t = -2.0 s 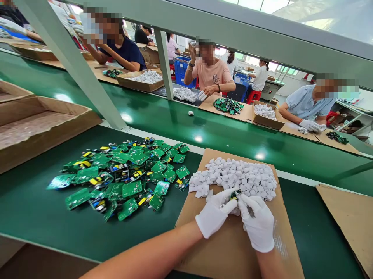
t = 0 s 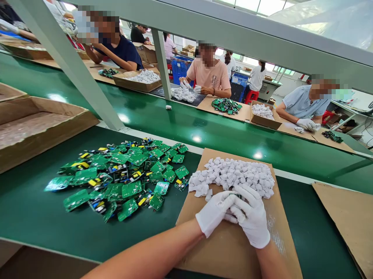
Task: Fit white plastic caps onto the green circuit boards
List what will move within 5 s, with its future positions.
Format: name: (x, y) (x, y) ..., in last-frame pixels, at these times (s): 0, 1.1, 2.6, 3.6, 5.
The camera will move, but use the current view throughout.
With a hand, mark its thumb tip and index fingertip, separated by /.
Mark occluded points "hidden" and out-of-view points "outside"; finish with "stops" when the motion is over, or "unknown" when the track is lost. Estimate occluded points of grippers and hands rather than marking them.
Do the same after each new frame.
green circuit board: (235, 197) (248, 194) (252, 199) hidden (182, 139)
green circuit board: (181, 184) (181, 184) (181, 184) hidden (184, 168)
white plastic cap: hidden hidden (254, 206) hidden (182, 137)
left hand: (239, 197)/(243, 199) (240, 198)/(244, 200) (245, 203)/(243, 207) (213, 143)/(209, 141) (191, 167)/(190, 167)
right hand: (235, 205)/(230, 199) (240, 199)/(235, 186) (242, 196)/(233, 190) (241, 216)/(234, 210) (248, 198)/(246, 213)

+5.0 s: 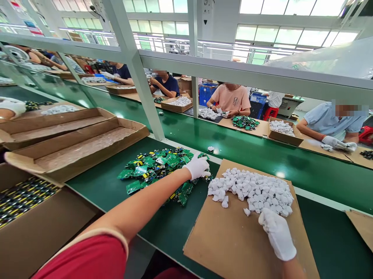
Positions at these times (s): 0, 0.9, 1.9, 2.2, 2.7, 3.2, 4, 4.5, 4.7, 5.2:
green circuit board: (206, 174) (243, 198) (242, 199) (243, 200) (242, 202) (242, 199) (245, 203) stops
white plastic cap: hidden (251, 205) (252, 207) (251, 207) hidden hidden (252, 213) stops
left hand: (211, 174)/(210, 174) (244, 200)/(249, 205) (245, 203)/(248, 201) (247, 205)/(251, 202) (250, 209)/(254, 201) (249, 208)/(254, 207) (251, 210)/(254, 212) (252, 209)/(251, 215) (246, 203)/(253, 211) (254, 217)/(256, 215)
right hand: (262, 209)/(260, 225) (259, 211)/(256, 210) (257, 213)/(257, 205) (254, 214)/(253, 207) (249, 215)/(246, 203) (250, 214)/(248, 196) (247, 214)/(253, 194) (246, 217)/(251, 195) (247, 214)/(244, 204) (247, 214)/(252, 195)

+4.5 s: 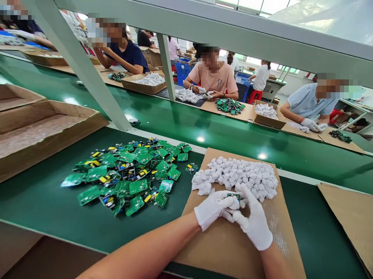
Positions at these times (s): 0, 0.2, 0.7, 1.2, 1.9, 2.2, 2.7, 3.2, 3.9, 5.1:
green circuit board: (235, 197) (231, 198) (233, 200) (238, 204) (239, 201) (240, 201) (238, 198) (238, 196) (239, 198) (229, 168)
left hand: (240, 201)/(240, 206) (234, 194)/(241, 200) (243, 209)/(244, 205) (238, 204)/(241, 204) (241, 207)/(245, 201) (241, 205)/(244, 205) (238, 197)/(241, 201) (240, 198)/(242, 202) (243, 202)/(244, 205) (230, 170)/(229, 168)
right hand: (234, 208)/(239, 185) (236, 205)/(232, 195) (236, 205)/(240, 184) (241, 199)/(236, 186) (236, 204)/(237, 186) (236, 201)/(233, 191) (237, 199)/(232, 188) (240, 200)/(233, 189) (239, 200)/(234, 188) (236, 208)/(230, 198)

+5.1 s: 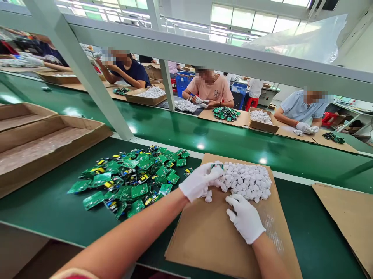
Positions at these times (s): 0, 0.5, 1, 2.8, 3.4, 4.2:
green circuit board: (217, 167) (181, 151) (132, 130) stops
green circuit board: (189, 171) (189, 171) (189, 171) (200, 188) (212, 169) (218, 187)
left hand: (222, 172)/(223, 171) (210, 147)/(209, 145) (193, 167)/(195, 162) (204, 192)/(205, 187) (214, 171)/(214, 166) (224, 195)/(224, 183)
right hand: (232, 209)/(226, 200) (227, 210)/(218, 208) (227, 209)/(221, 205) (222, 201)/(218, 191) (220, 203)/(213, 193) (245, 180)/(243, 189)

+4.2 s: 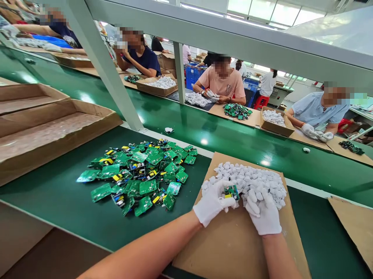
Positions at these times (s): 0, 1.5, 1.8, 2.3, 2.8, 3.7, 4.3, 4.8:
green circuit board: (231, 192) (231, 189) (232, 189) (233, 193) (234, 191) (233, 196) (235, 197) (237, 197)
white plastic cap: (252, 197) (245, 198) (244, 201) (246, 201) (240, 197) (237, 199) (242, 202) (243, 203)
left hand: (239, 203)/(238, 189) (233, 189)/(236, 178) (233, 190)/(236, 179) (237, 196)/(238, 184) (238, 199)/(242, 186) (239, 196)/(243, 191) (242, 200)/(241, 203) (240, 198)/(241, 203)
right hand: (261, 188)/(259, 198) (245, 200)/(242, 194) (244, 201)/(242, 198) (247, 198)/(244, 194) (241, 203)/(242, 195) (240, 201)/(238, 192) (233, 209)/(237, 187) (236, 201)/(237, 185)

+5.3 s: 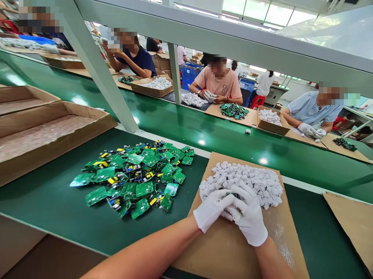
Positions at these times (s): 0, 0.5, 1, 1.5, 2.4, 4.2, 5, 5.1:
green circuit board: (235, 197) (234, 199) (236, 196) (234, 201) (236, 195) hidden (201, 144) (201, 144)
white plastic cap: (241, 203) (242, 204) (240, 203) (239, 201) hidden hidden (201, 142) (201, 142)
right hand: (232, 202)/(227, 197) (233, 202)/(237, 181) (235, 199)/(233, 184) (238, 197)/(234, 185) (238, 196)/(230, 188) (238, 201)/(233, 190) (214, 219)/(220, 188) (215, 219)/(220, 189)

